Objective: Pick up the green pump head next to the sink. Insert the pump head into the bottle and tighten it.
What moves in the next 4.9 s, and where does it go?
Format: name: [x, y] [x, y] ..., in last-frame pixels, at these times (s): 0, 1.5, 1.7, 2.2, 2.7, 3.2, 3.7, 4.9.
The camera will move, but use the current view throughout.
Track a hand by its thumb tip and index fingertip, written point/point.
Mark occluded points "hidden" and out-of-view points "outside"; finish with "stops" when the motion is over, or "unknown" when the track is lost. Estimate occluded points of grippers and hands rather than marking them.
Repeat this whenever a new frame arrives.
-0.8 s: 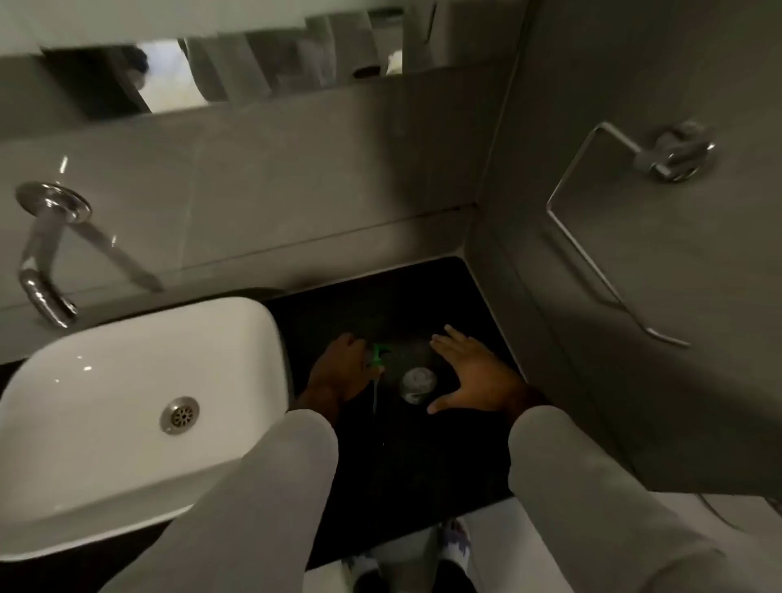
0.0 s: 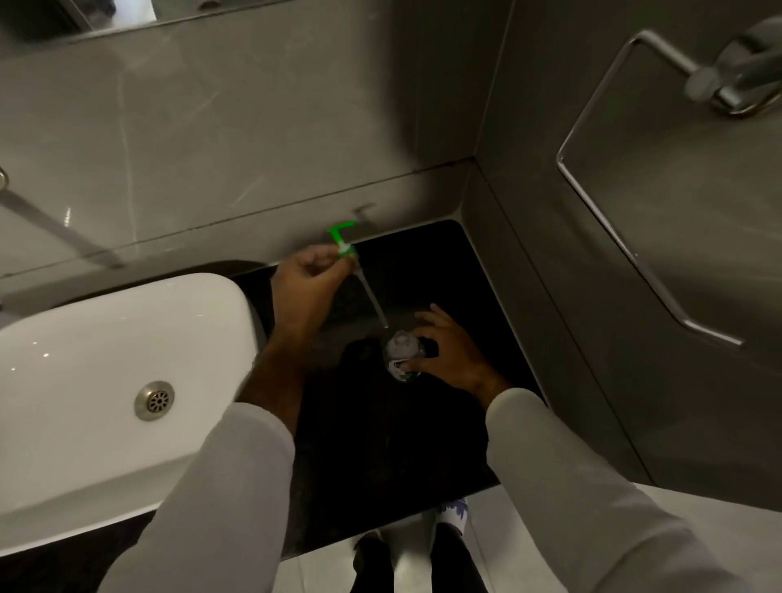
green pump head with dip tube: [347, 249] [367, 272] [387, 304] [401, 325] [404, 323] [401, 328] stops
left hand: [352, 259]/[347, 255] [371, 291]/[364, 270] [388, 323]/[388, 299] [402, 339]/[402, 324] [399, 347]/[385, 303] [410, 352]/[390, 308] [408, 341]/[383, 312] [402, 337]/[395, 320]

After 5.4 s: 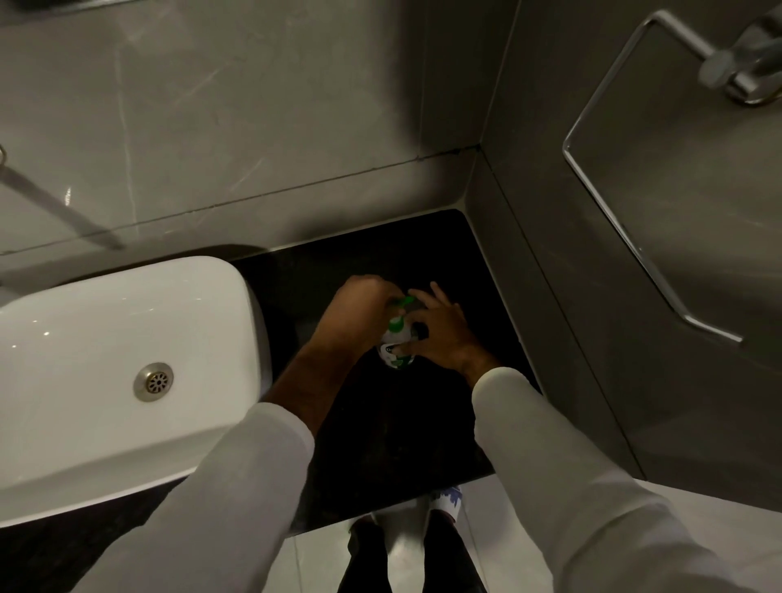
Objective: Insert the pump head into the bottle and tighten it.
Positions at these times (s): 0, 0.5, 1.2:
green pump head with dip tube: [398, 317] [397, 324] [395, 349]
left hand: [401, 309]/[404, 298] [399, 331]/[415, 319] [397, 351]/[417, 345]
right hand: [395, 347]/[400, 318] [398, 349]/[402, 331] [396, 364]/[404, 335]

